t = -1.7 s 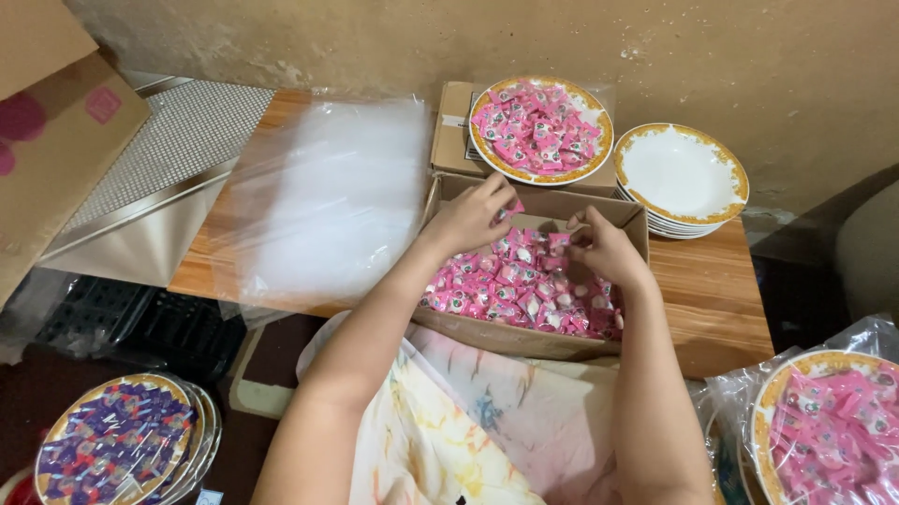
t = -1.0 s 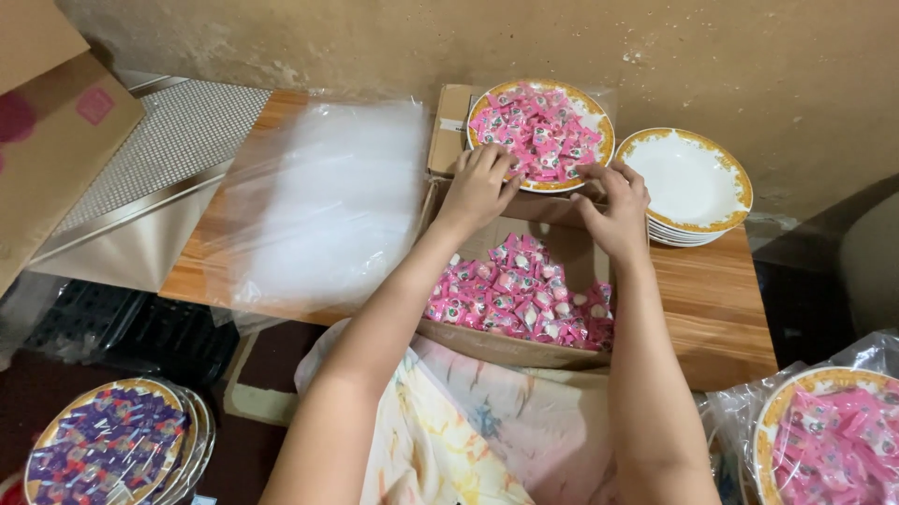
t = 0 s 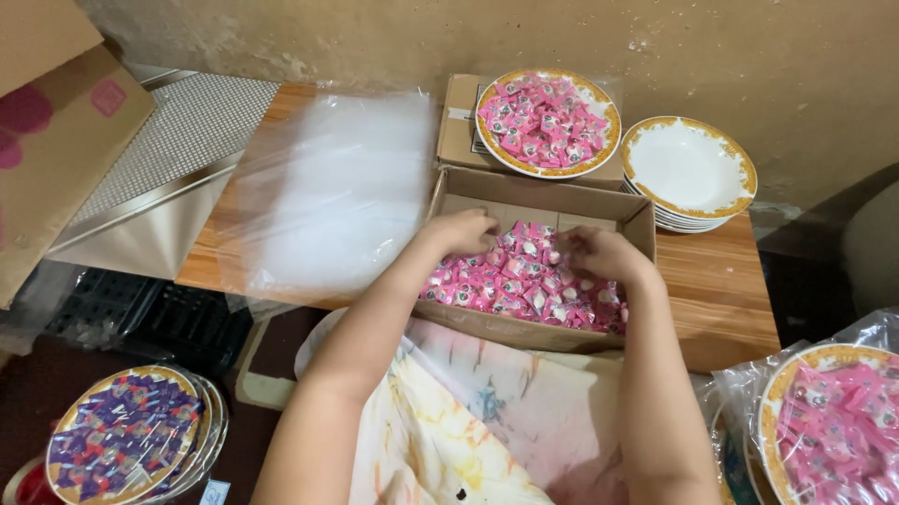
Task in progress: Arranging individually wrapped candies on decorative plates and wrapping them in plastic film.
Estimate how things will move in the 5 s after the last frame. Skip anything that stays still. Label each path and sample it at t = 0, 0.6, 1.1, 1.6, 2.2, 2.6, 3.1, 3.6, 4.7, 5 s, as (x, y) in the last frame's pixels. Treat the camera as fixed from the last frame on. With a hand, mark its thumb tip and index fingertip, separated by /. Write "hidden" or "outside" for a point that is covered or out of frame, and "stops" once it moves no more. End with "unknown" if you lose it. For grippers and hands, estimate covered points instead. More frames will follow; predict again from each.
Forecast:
pink wrapped candy: hidden (497, 234) (527, 198) (515, 158) hidden hidden hidden hidden hidden hidden
pink wrapped candy: hidden hidden hidden hidden (543, 252) (562, 238) (600, 159) (577, 148) hidden hidden
left hand: (488, 251)/(492, 237) (492, 253)/(489, 248) (514, 206)/(519, 193) (512, 166)/(514, 163) (518, 158)/(520, 145) (520, 164)/(520, 149) (523, 180)/(521, 176) (511, 259)/(524, 237) (481, 243)/(484, 237) (484, 227)/(491, 230)
right hand: (565, 266)/(559, 242) (547, 275)/(540, 262) (577, 229)/(576, 215) (535, 276)/(534, 251) (544, 274)/(543, 258) (570, 232)/(566, 219) (627, 167)/(620, 155) (586, 143)/(582, 135) (536, 266)/(531, 236) (531, 265)/(528, 242)

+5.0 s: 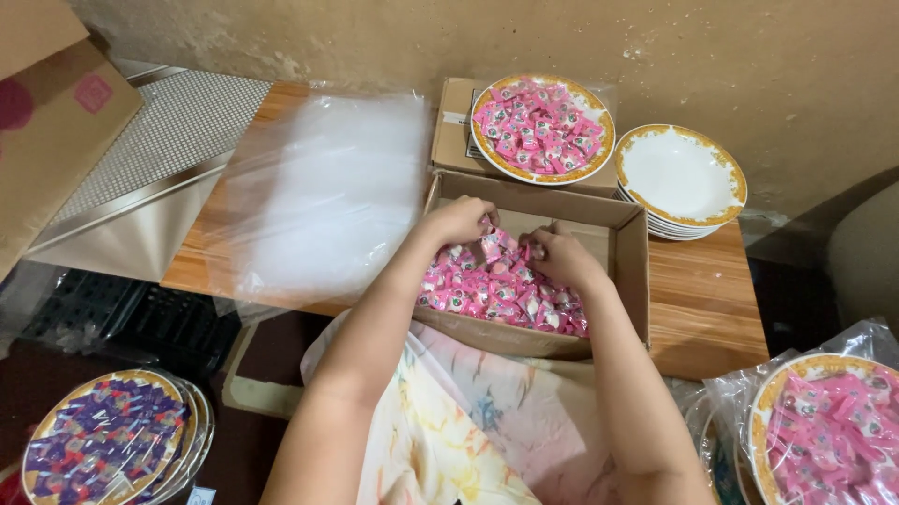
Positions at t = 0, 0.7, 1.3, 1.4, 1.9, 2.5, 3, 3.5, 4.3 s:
pink wrapped candy: (490, 243) (518, 196) (540, 147) (551, 158) hidden hidden hidden hidden hidden
pink wrapped candy: hidden hidden (540, 249) (541, 250) (546, 240) (561, 213) (564, 178) (540, 146) (537, 139)
pink wrapped candy: hidden hidden hidden hidden (560, 229) (589, 201) (598, 178) (589, 178) (570, 153)
left hand: (484, 228)/(491, 231) (505, 193)/(519, 163) (533, 149)/(550, 138) (546, 164)/(558, 152) (498, 129)/(490, 116) (516, 150)/(533, 131) (520, 149)/(521, 144) (528, 153)/(534, 135) (525, 141)/(535, 125)
right hand: (530, 266)/(527, 243) (544, 259)/(536, 244) (548, 250)/(541, 236) (551, 250)/(543, 236) (560, 244)/(551, 232) (580, 209)/(574, 199) (582, 181)/(582, 168) (590, 178)/(574, 158) (560, 159)/(570, 139)

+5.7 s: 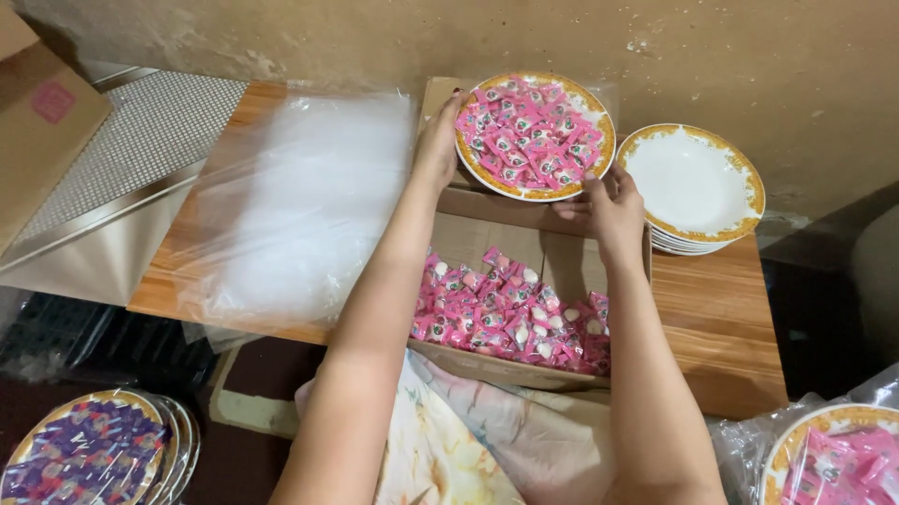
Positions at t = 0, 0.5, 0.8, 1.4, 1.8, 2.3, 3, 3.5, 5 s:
gold-rimmed plate of pink candies: (535, 136) (546, 134) (547, 142) (546, 144) (545, 145) (544, 143) (554, 138) (541, 139) (556, 131)
clear plastic bag: (597, 93) (512, 85) (530, 105) (537, 110) (536, 114) (536, 117) (549, 127) (540, 131) (550, 134)
left hand: (455, 101)/(472, 95) (455, 106)/(463, 107) (473, 128)/(465, 116) (483, 138)/(482, 138) (484, 145)/(495, 144) (475, 141)/(488, 124) (488, 156)/(501, 128) (483, 162)/(488, 127) (483, 180)/(489, 170)
right hand: (594, 177)/(607, 162) (598, 178)/(606, 178) (594, 183)/(604, 185) (595, 187)/(605, 188) (592, 189)/(600, 184) (591, 189)/(603, 180) (580, 185)/(602, 179) (572, 185)/(584, 182) (567, 182)/(606, 163)

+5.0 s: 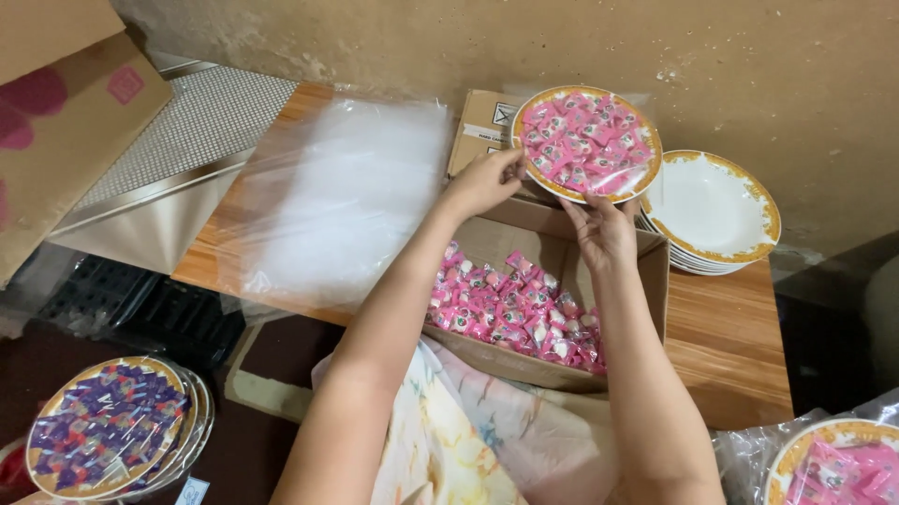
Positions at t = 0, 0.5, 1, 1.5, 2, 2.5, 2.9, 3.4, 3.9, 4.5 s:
gold-rimmed plate of pink candies: (586, 144) (609, 148) (611, 148) (612, 146) (585, 144) (585, 144) (576, 147) (568, 175) (591, 217) (597, 223)
clear plastic bag: (582, 146) (601, 170) (597, 183) (597, 194) (568, 197) (573, 202) (565, 201) (553, 221) (580, 246) (588, 238)
left hand: (515, 184)/(521, 175) (503, 220)/(508, 216) (522, 179)/(515, 150) (515, 227)/(532, 176) (504, 175)/(503, 142) (495, 167)/(502, 171) (504, 172)/(506, 176) (480, 190)/(478, 190) (493, 215)/(472, 205) (547, 238)/(527, 238)
right hand: (592, 194)/(629, 180) (601, 193)/(648, 189) (604, 196)/(648, 183) (605, 200)/(623, 186) (522, 255)/(518, 250) (619, 208)/(610, 194) (665, 204)/(682, 203) (646, 231)/(640, 237) (673, 273)/(666, 277) (677, 273)/(673, 273)

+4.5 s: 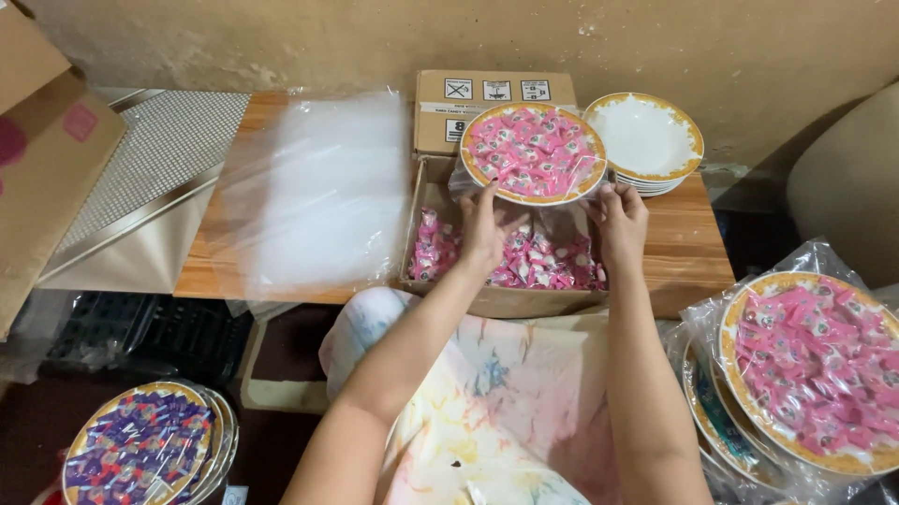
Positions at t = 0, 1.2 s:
gold-rimmed plate of pink candies: (532, 153) (606, 196)
clear plastic bag: (531, 174) (604, 201)
left hand: (496, 181)/(480, 188) (553, 212)/(553, 218)
right hand: (608, 186)/(605, 188) (723, 243)/(629, 262)

